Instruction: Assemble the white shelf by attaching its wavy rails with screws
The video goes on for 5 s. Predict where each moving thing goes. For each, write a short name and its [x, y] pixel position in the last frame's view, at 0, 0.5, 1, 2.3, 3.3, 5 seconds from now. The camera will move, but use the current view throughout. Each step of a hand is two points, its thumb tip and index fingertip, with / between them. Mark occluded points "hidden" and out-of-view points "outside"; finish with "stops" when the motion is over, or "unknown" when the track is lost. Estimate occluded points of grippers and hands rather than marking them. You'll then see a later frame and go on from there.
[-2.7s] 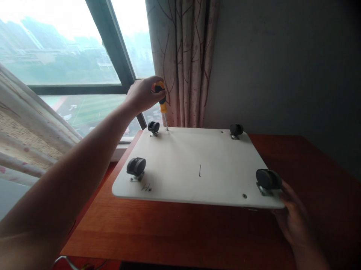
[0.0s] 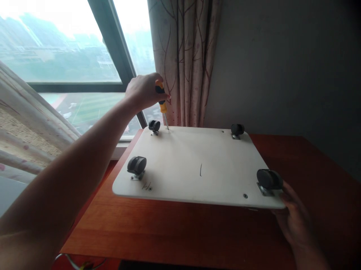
yellow and black screwdriver: [163, 105] [161, 105] [168, 98] [304, 223] [284, 228] [285, 227]
left hand: [170, 98]/[161, 85] [164, 98]/[162, 88] [173, 91]/[166, 78] [160, 219]/[165, 211] [117, 195]/[119, 187] unknown

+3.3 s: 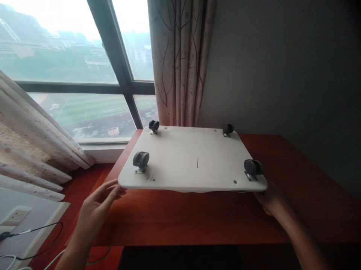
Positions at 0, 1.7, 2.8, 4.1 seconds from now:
yellow and black screwdriver: [266, 208] [267, 206] [267, 206] [218, 149]
right hand: [253, 186]/[252, 178] [268, 155]/[258, 147] [248, 159]/[239, 150] [224, 152]/[218, 149]

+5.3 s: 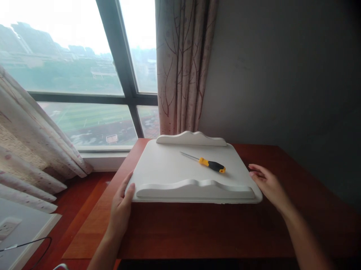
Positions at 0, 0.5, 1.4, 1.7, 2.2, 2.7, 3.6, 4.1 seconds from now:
white shelf with wavy rails and casters: [193, 168] [206, 162] [242, 155] [243, 155] [244, 155] stops
left hand: [133, 183]/[132, 173] [155, 177]/[152, 166] [200, 163]/[192, 154] [204, 165]/[196, 156] [206, 166]/[198, 156] [194, 171]/[190, 161] [196, 180]/[200, 172] [191, 174]/[190, 173]
right hand: [250, 173]/[248, 166] [265, 180]/[264, 174] unknown

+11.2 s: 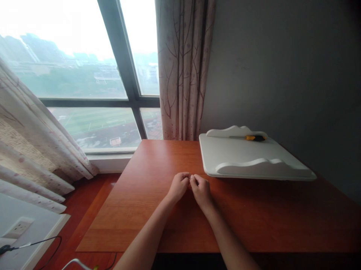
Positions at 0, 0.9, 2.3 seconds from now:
left hand: [194, 175]/[193, 178] [190, 179]/[189, 185] [190, 180]/[189, 185]

